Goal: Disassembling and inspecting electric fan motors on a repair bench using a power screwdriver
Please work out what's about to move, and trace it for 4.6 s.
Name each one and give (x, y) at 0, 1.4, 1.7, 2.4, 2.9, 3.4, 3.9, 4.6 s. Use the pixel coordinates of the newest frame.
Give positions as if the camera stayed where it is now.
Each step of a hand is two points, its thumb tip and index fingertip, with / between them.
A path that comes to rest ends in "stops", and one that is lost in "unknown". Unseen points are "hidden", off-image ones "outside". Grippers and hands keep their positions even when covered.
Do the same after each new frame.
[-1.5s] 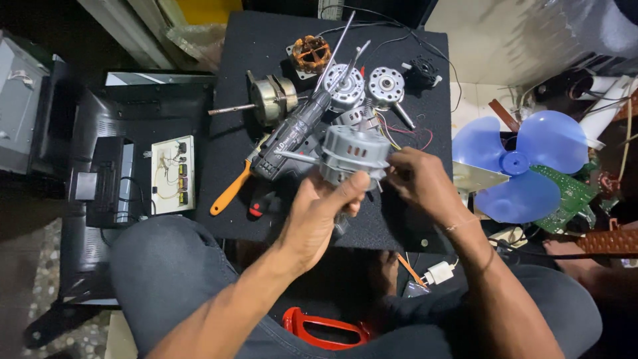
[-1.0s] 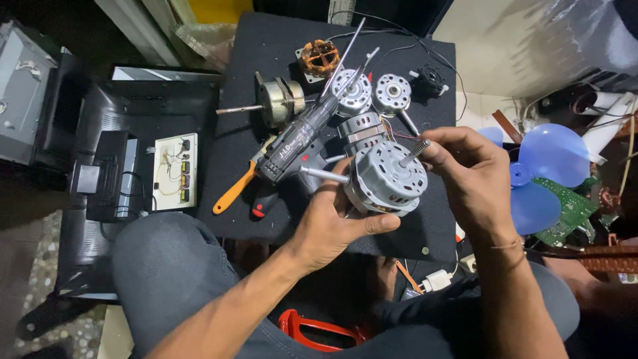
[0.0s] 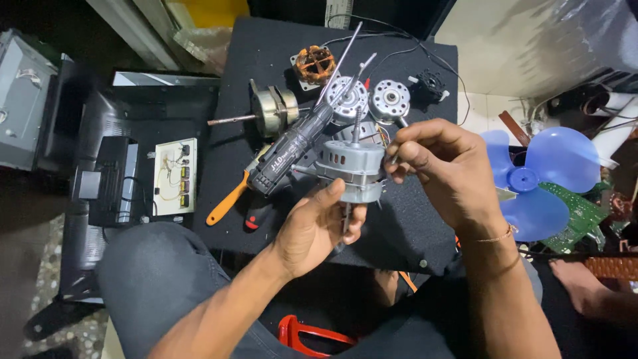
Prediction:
left hand: (343, 182)/(357, 196) (370, 198)/(326, 158) (362, 196)/(317, 158) (352, 192)/(312, 157) (364, 200)/(323, 157) (367, 201)/(328, 152) (370, 198)/(340, 135) (342, 190)/(359, 171)
right hand: (402, 145)/(398, 134) (352, 184)/(356, 180) (356, 181)/(359, 173) (354, 182)/(341, 170) (372, 157)/(356, 149) (350, 167)/(337, 148) (420, 130)/(400, 124) (495, 105)/(491, 112)

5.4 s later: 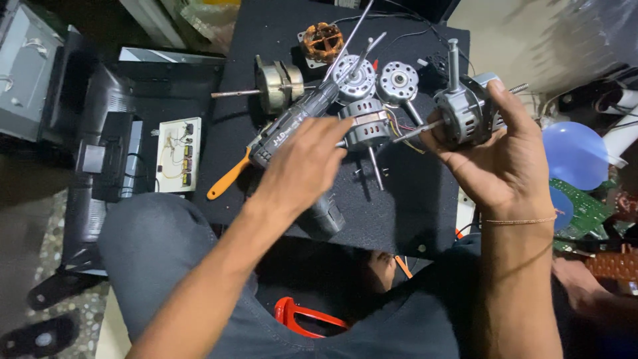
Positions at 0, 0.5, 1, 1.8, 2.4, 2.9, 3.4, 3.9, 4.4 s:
small metal nut: hidden hidden (377, 121) (377, 121) (377, 121) (377, 121) (377, 121) (371, 105) (364, 89)
left hand: (342, 154)/(352, 120) (349, 141)/(359, 91) (317, 81)/(268, 36) outside (411, 35)/outside (404, 28)/(408, 15) (415, 15)/(421, 13) (353, 129)/(374, 119) (363, 101)/(364, 108)
right hand: (492, 84)/(486, 93) (495, 85)/(487, 93) (509, 79)/(497, 86) (542, 74)/(513, 77) (527, 75)/(502, 71) (525, 73)/(504, 71) (520, 75)/(497, 77) (492, 83)/(489, 88) (490, 80)/(482, 82)

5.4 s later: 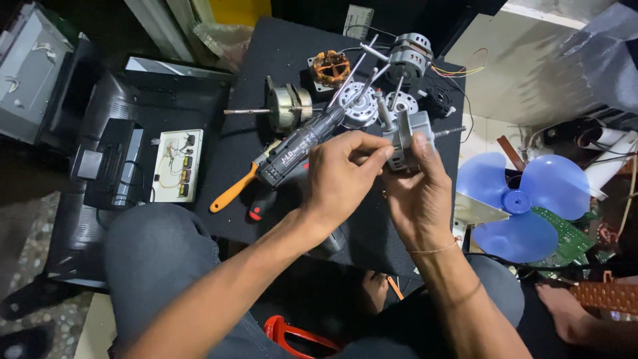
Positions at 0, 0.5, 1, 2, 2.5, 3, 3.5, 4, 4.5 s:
left hand: (383, 150)/(389, 140) (384, 148)/(387, 141) (385, 148)/(388, 142) (385, 173)/(379, 163) (372, 170)/(372, 164) (377, 173)/(373, 172) (380, 147)/(383, 140) (383, 145)/(388, 139) (386, 146)/(386, 139)
right hand: (419, 133)/(412, 138) (414, 138)/(407, 136) (416, 141)/(406, 141) (426, 133)/(407, 127) (412, 138)/(397, 130) (407, 139)/(397, 131) (419, 136)/(408, 134) (412, 141)/(405, 141) (412, 144)/(408, 143)

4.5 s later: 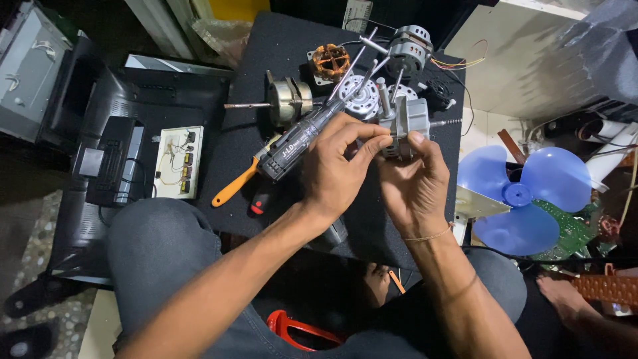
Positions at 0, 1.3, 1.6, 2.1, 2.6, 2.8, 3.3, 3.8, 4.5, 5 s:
small metal nut: (390, 136) hidden hidden hidden hidden hidden (341, 107) (343, 111) hidden hidden
left hand: (387, 135)/(387, 128) (388, 134)/(382, 135) (386, 132)/(387, 133) (307, 65)/(303, 60) (308, 95)/(317, 87) (324, 107)/(330, 99) (337, 114)/(341, 108) (339, 116)/(342, 111) (386, 71)/(374, 64) (394, 37)/(377, 58)
right hand: (413, 133)/(409, 132) (415, 129)/(406, 113) (439, 126)/(422, 96) (529, 118)/(504, 85) (546, 111)/(521, 89) (534, 111)/(521, 96) (527, 110)/(514, 100) (518, 112)/(510, 103) (499, 115)/(484, 105) (478, 114)/(471, 109)

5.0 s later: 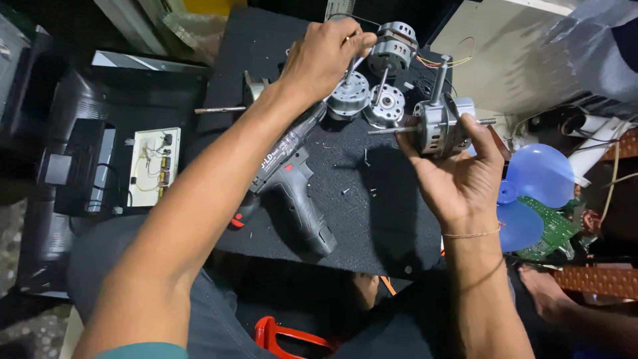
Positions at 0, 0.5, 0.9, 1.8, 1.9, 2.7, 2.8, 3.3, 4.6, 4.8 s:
left hand: (377, 35)/(360, 56) (378, 17)/(368, 43) (386, 33)/(371, 66) (392, 59)/(373, 78) (395, 66)/(368, 79) (379, 77)/(373, 82) (379, 79)/(373, 85) (388, 75)/(372, 88) (316, 7)/(334, 39) (293, 49)/(312, 68)
right hand: (466, 118)/(458, 112) (455, 116)/(446, 111) (453, 115)/(448, 112) (460, 117)/(446, 111) (457, 116)/(446, 113) (456, 117)/(450, 115) (456, 118)/(447, 112) (455, 117)/(448, 113) (376, 120)/(394, 146) (389, 119)/(410, 129)

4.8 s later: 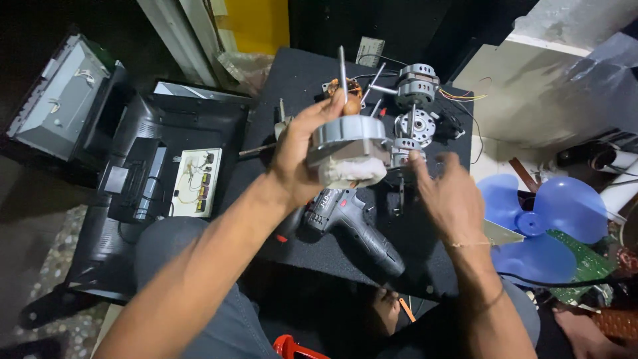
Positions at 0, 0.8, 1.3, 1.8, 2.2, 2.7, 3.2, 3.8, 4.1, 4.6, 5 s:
left hand: (339, 94)/(353, 109) (386, 135)/(375, 157) (409, 196)/(398, 168) (414, 206)/(389, 164) (421, 211)/(398, 158) (403, 184)/(387, 165) (421, 223)/(397, 165) (422, 194)/(383, 173) (425, 197)/(412, 159) (417, 201)/(396, 168) (414, 208)/(395, 169)
right hand: (414, 151)/(433, 161) (432, 163)/(368, 171) (416, 174)/(376, 207) (450, 160)/(386, 157) (450, 163)/(394, 176) (445, 168)/(401, 174) (439, 166)/(401, 177) (441, 170)/(414, 171) stops

